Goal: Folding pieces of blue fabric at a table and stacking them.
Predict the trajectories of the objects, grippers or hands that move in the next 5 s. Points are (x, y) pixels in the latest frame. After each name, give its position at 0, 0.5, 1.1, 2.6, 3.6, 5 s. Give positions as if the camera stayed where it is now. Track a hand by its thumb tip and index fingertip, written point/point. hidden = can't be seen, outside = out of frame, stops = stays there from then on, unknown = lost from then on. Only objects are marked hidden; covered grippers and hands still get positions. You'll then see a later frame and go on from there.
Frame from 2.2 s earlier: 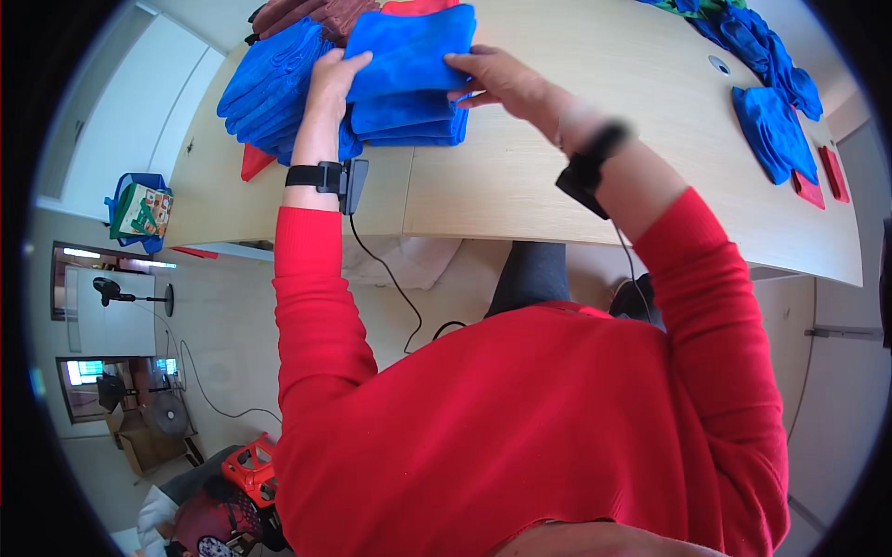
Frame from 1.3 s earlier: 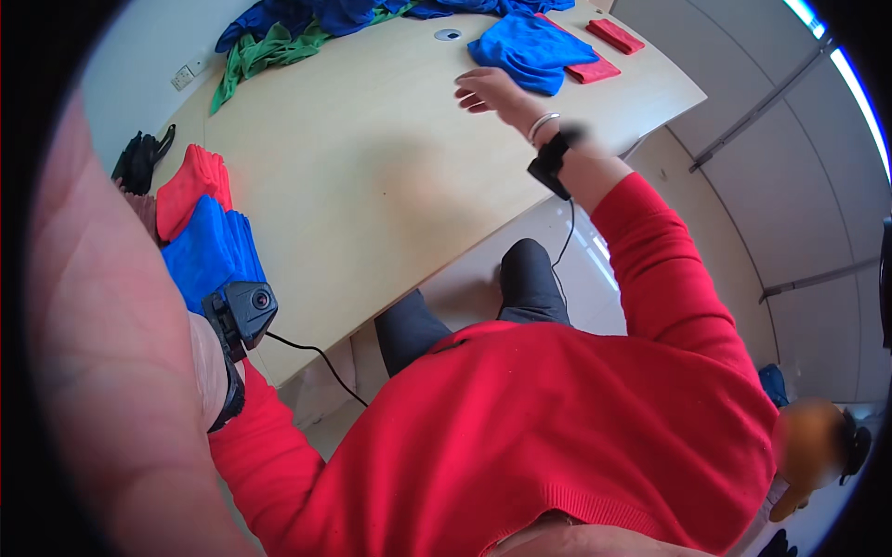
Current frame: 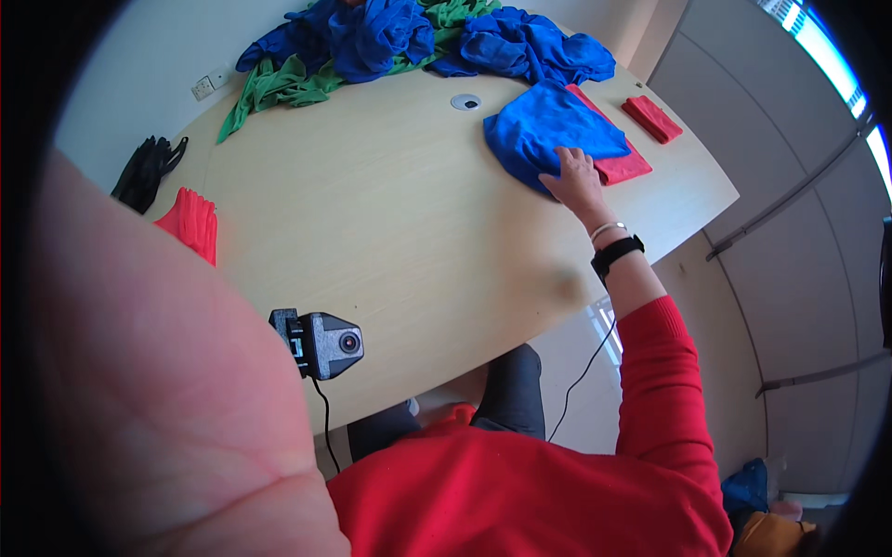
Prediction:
blue towel: (549, 134) (545, 178) (459, 233) (316, 239) (245, 120) (407, 84)
left hand: (181, 294)/(149, 56) (286, 497)/(196, 21) (498, 294)/(496, 274) (140, 172)/(133, 176) (208, 300)/(207, 291) (427, 113)/(424, 111)
right hand: (553, 164)/(560, 152) (481, 195)/(484, 184) (524, 248)/(523, 234) (588, 90)/(587, 81) (620, 213)/(602, 191) (625, 224)/(615, 226)

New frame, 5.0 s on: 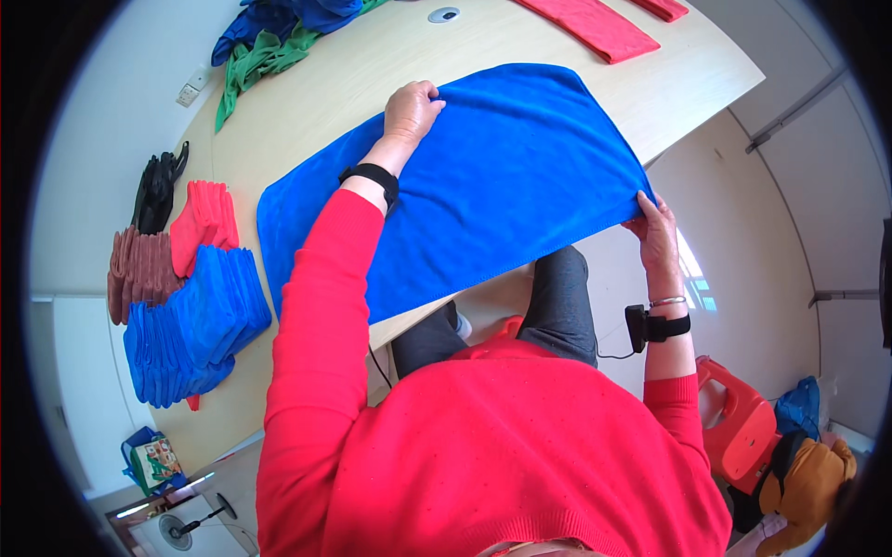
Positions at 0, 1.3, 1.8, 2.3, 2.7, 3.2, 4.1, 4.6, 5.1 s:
blue towel: (460, 188) (453, 187) (454, 189) (456, 187) (454, 187) (453, 187) (423, 196) (406, 211) (400, 244)
left hand: (441, 102)/(437, 100) (419, 100)/(420, 106) (424, 100)/(422, 103) (408, 97)/(411, 101) (455, 108)/(456, 111) (424, 95)/(425, 102) (360, 472)/(363, 478) (297, 356)/(292, 346) (184, 312)/(186, 302)
right hand: (642, 190)/(633, 189) (633, 192)/(623, 185) (632, 191)/(623, 193) (633, 192)/(624, 193) (633, 191)/(623, 191) (634, 191)/(627, 195) (640, 183)/(633, 184) (644, 157)/(639, 144) (681, 130)/(665, 111)

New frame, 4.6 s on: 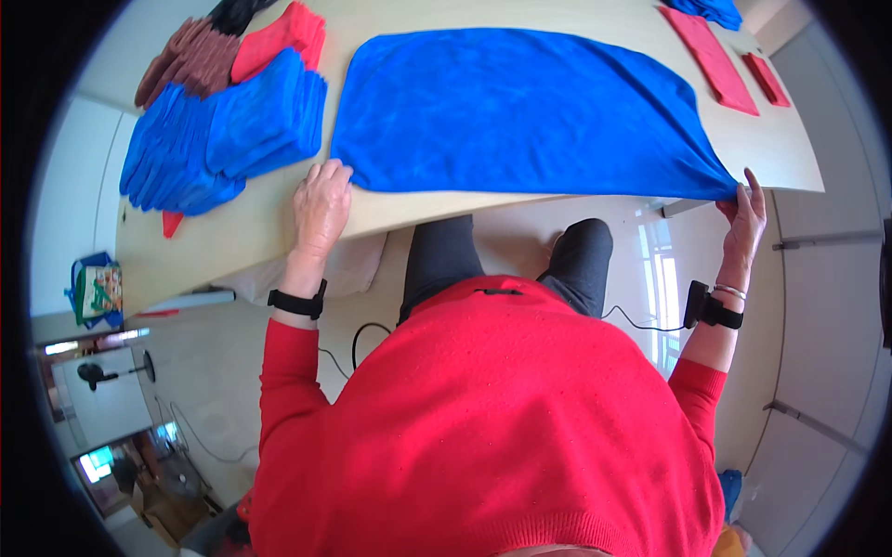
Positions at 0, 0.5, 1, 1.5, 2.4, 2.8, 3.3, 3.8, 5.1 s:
blue towel: (523, 114) (516, 131) (518, 169) (530, 170) (530, 170) (530, 170) (530, 170) (530, 170) (512, 180)
left hand: (342, 186)/(343, 173) (259, 71)/(265, 66) (330, 54)/(325, 54) (554, 152)/(553, 147) (510, 137)/(510, 134) (496, 104)/(494, 112) (687, 396)/(671, 389) (647, 448)/(644, 443) (321, 147)/(318, 146)
right hand: (744, 183)/(741, 173) (780, 178)/(774, 159) (715, 173)/(728, 144) (528, 315)/(555, 261) unknown

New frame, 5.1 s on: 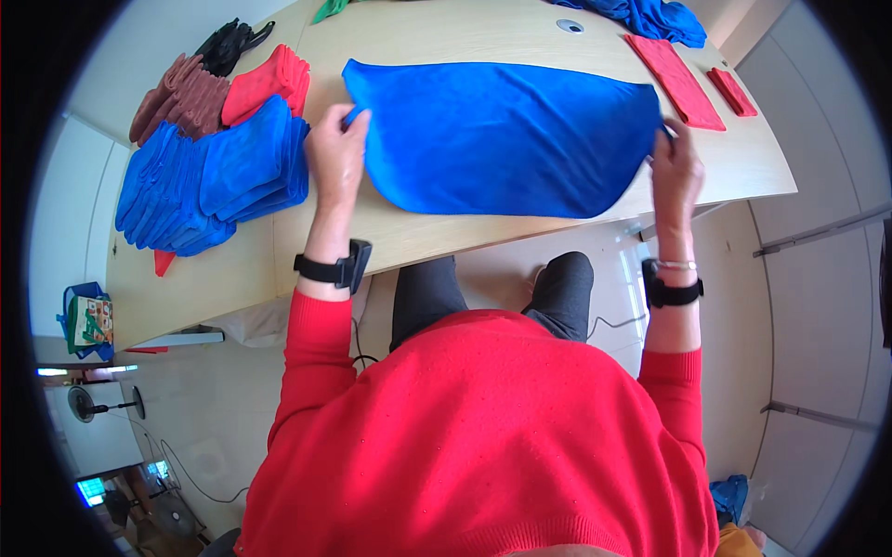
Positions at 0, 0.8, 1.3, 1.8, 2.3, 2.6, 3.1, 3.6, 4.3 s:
blue towel: (505, 136) (506, 141) (512, 150) (496, 121) (522, 90) (506, 70) (480, 86) (456, 149) (434, 166)
left hand: (368, 111)/(361, 114) (509, 124)/(507, 116) (512, 136)/(520, 128) (423, 157)/(421, 144) (301, 24)/(309, 18) outside (343, 107)/(350, 98) (330, 172)/(337, 162) (361, 129)/(355, 130)
right hand: (660, 132)/(663, 121) (523, 118)/(514, 90) (529, 122)/(518, 104) (584, 33)/(559, 21) (712, 7)/outside outside (576, 124)/(565, 117) (497, 245)/(488, 237) (552, 119)/(559, 114)

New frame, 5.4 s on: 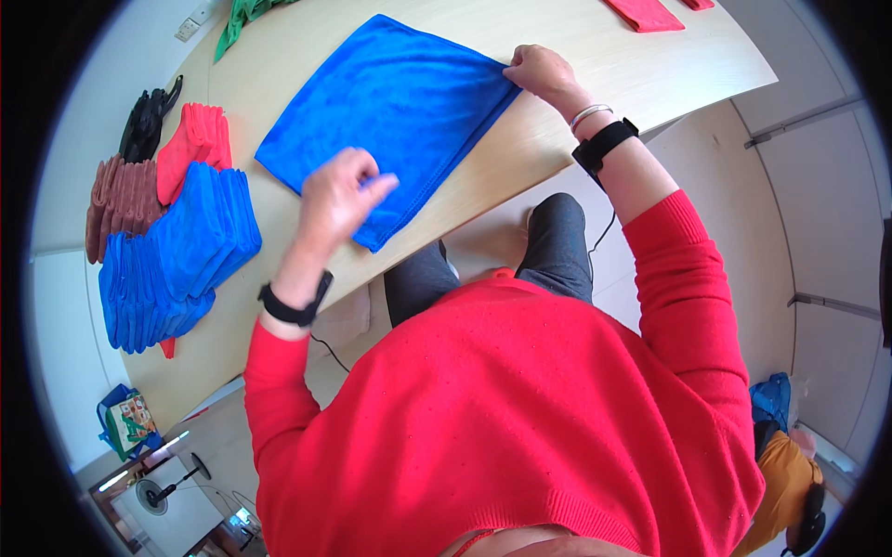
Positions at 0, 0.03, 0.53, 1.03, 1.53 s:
blue towel: (387, 118) (385, 118) (386, 129) (399, 127) (404, 127)
left hand: (369, 166)/(354, 161) (382, 190)/(366, 184) (378, 225)/(375, 226) (380, 239)/(378, 240) (369, 240)/(369, 235)
right hand: (508, 68)/(515, 65) (506, 67)/(514, 64) (513, 63)/(519, 60) (537, 85)/(534, 84) (531, 79)/(540, 78)

